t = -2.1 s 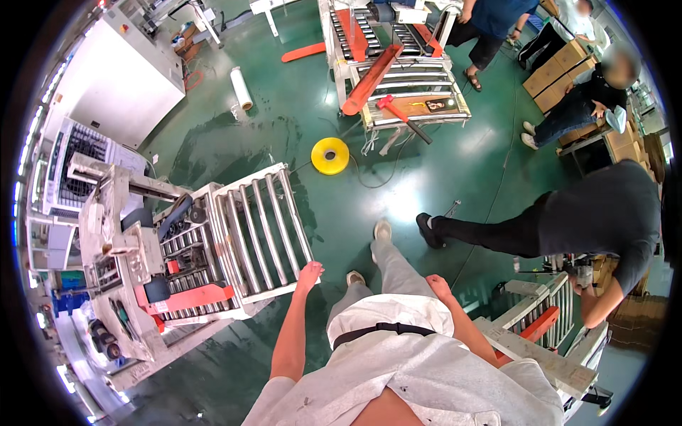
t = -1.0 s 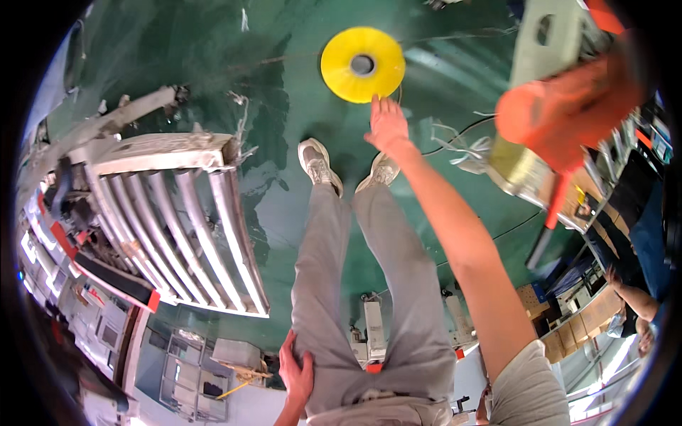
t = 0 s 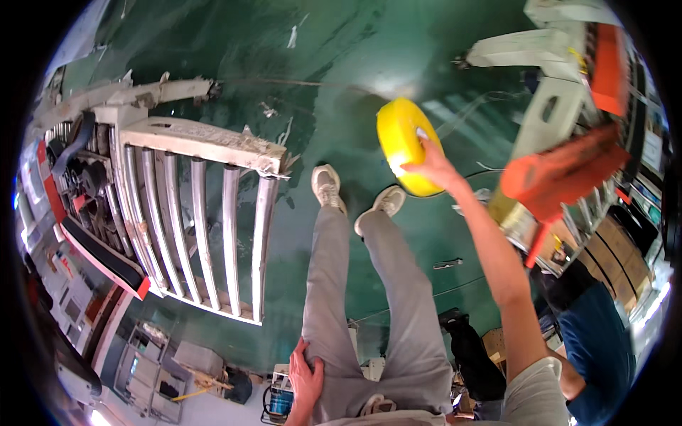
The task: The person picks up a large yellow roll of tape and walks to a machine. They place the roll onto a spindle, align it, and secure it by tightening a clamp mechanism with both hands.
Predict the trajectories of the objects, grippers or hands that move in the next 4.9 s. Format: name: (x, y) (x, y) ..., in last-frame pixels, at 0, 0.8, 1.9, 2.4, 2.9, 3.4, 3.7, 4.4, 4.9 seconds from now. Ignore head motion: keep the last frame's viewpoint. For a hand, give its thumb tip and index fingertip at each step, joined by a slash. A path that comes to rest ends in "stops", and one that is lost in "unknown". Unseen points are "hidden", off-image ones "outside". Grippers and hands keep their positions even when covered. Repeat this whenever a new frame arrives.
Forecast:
large yellow tape roll: (409, 146) (452, 288) (428, 332) (406, 324) (392, 307) (386, 301) (368, 306) (368, 295) (388, 305)
left hand: (318, 362)/(303, 344) (342, 310)/(345, 298) (399, 292)/(402, 292) (399, 289)/(403, 285) (383, 273)/(389, 278) (380, 269)/(372, 270) (368, 273)/(362, 274) (372, 256)/(377, 268) (379, 268)/(387, 279)
right hand: (403, 167)/(416, 138) (426, 289)/(432, 260) (413, 354)/(407, 325) (445, 236)/(439, 232) (463, 257)/(467, 241) (431, 237)/(432, 232) (419, 236)/(424, 228) (525, 310)/(549, 282) unknown

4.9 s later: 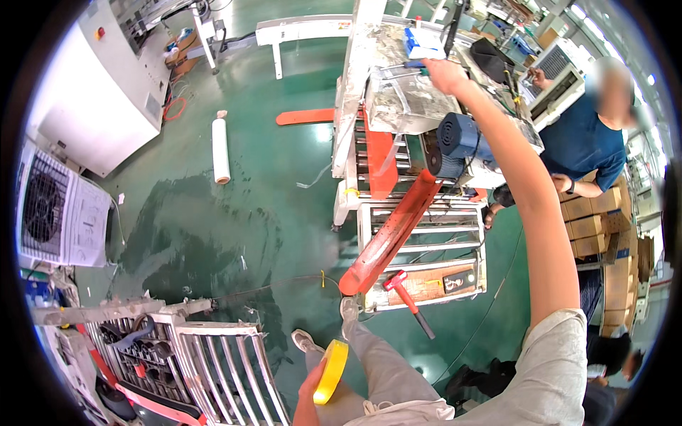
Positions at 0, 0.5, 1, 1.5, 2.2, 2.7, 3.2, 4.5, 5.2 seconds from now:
large yellow tape roll: (330, 372) (340, 370) (334, 371) (325, 367) (330, 375) (295, 394) (271, 407) (335, 357) outside
green-handled screwdriver: (418, 72) (441, 85) (398, 338) (395, 318) (382, 320) (371, 322) (428, 125) (458, 98) hidden
left hand: (325, 360)/(337, 366) (333, 358)/(345, 361) (329, 361)/(340, 368) (318, 355)/(331, 364) (321, 365)/(333, 371) (285, 388)/(300, 388) (268, 390)/(282, 389) (326, 348)/(336, 365) outside
right hand: (436, 73)/(426, 65) (448, 86)/(445, 78) (410, 338)/(413, 334) (412, 291)/(410, 291) (362, 291)/(364, 302) (360, 327)/(368, 320) (422, 135)/(434, 123) (390, 402)/(378, 388) outside

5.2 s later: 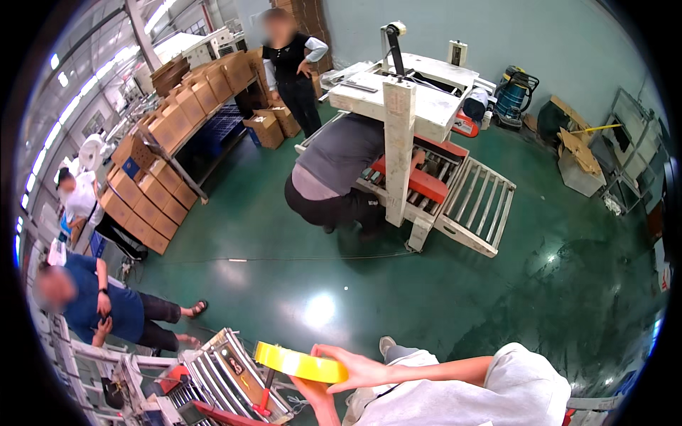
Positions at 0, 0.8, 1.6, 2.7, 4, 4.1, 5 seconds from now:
large yellow tape roll: (300, 363) (426, 297) hidden (478, 337) (530, 296) (534, 290) (526, 270)
left hand: (287, 372)/(296, 353) (337, 323)/(333, 322) (326, 299)/(325, 304) (395, 288)/(392, 292) (453, 260)/(452, 267) (463, 272)/(461, 278) (480, 302)/(476, 307)
right hand: (330, 389)/(320, 349) (436, 316)/(444, 302) (409, 397)/(424, 404) (476, 347)/(488, 349) (531, 307)/(539, 306) (535, 301)/(543, 298) (534, 278)/(536, 271)

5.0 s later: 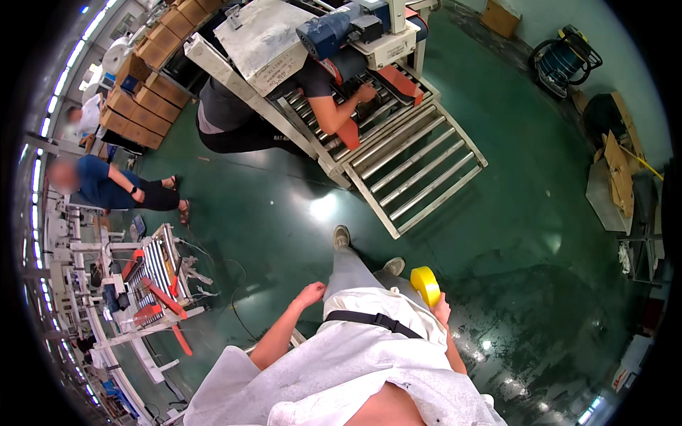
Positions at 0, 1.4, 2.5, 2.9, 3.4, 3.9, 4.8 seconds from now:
large yellow tape roll: (425, 286) (429, 293) (429, 296) (423, 289) (402, 265) (375, 246) (323, 201)
left hand: (326, 287)/(325, 289) (328, 281)/(328, 282) (329, 280)/(328, 282) (324, 284)/(323, 284) (306, 293)/(309, 296) (277, 279)/(282, 280) (291, 297)/(297, 297)
right hand: (426, 302)/(439, 295) (425, 307)/(440, 304) (425, 309)/(440, 308) (424, 303)/(437, 297) (409, 283)/(420, 267) (381, 260)/(391, 240) (330, 207)/(336, 189)

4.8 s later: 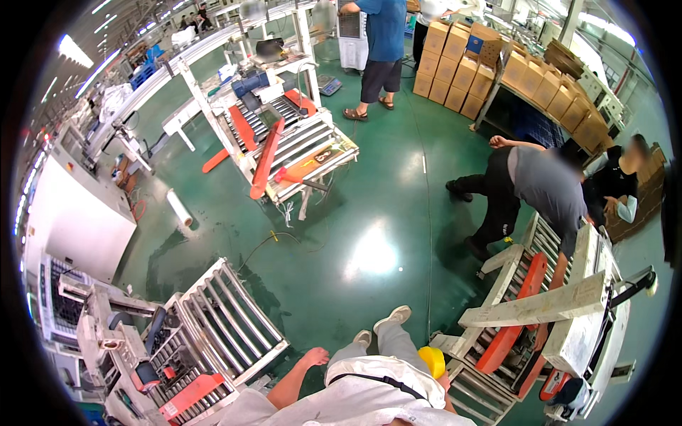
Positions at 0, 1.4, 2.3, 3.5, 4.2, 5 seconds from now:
large yellow tape roll: (432, 362) (441, 339) (532, 240) (628, 274) (624, 287) (625, 284)
left hand: (329, 352)/(329, 355) (368, 282)/(365, 285) (378, 248)/(376, 252) (440, 226)/(435, 228) (542, 207)/(540, 212) (619, 264)/(610, 269)
right hand: (428, 374)/(444, 371) (437, 350)/(444, 353) (543, 252)/(557, 254) (641, 276)/(645, 286) (637, 292)/(640, 306) (637, 287)/(639, 303)

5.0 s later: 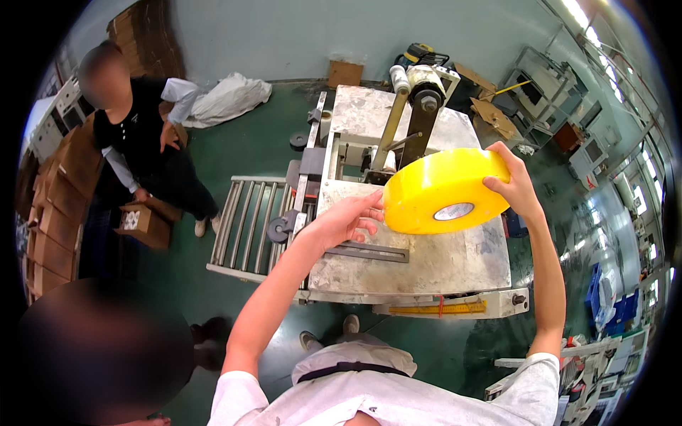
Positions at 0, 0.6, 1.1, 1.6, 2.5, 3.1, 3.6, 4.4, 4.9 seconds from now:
large yellow tape roll: (447, 193) (451, 192) (452, 190) (453, 190) (443, 209) (426, 267) (429, 267) (455, 251) (527, 154)
left hand: (379, 192)/(383, 210) (384, 198)/(381, 202) (383, 185)/(376, 195) (381, 187)/(370, 195) (360, 210)/(355, 190) (343, 260)/(342, 255) (355, 288)/(384, 290) (388, 319)/(384, 271) (444, 210)/(440, 129)
right hand: (482, 177)/(486, 156) (488, 174)/(487, 155) (484, 176)/(488, 156) (481, 187)/(483, 150) (499, 235)/(498, 194) (480, 290)/(471, 271) (487, 285)/(472, 275) (566, 278)/(544, 248) (621, 198)/(603, 170)

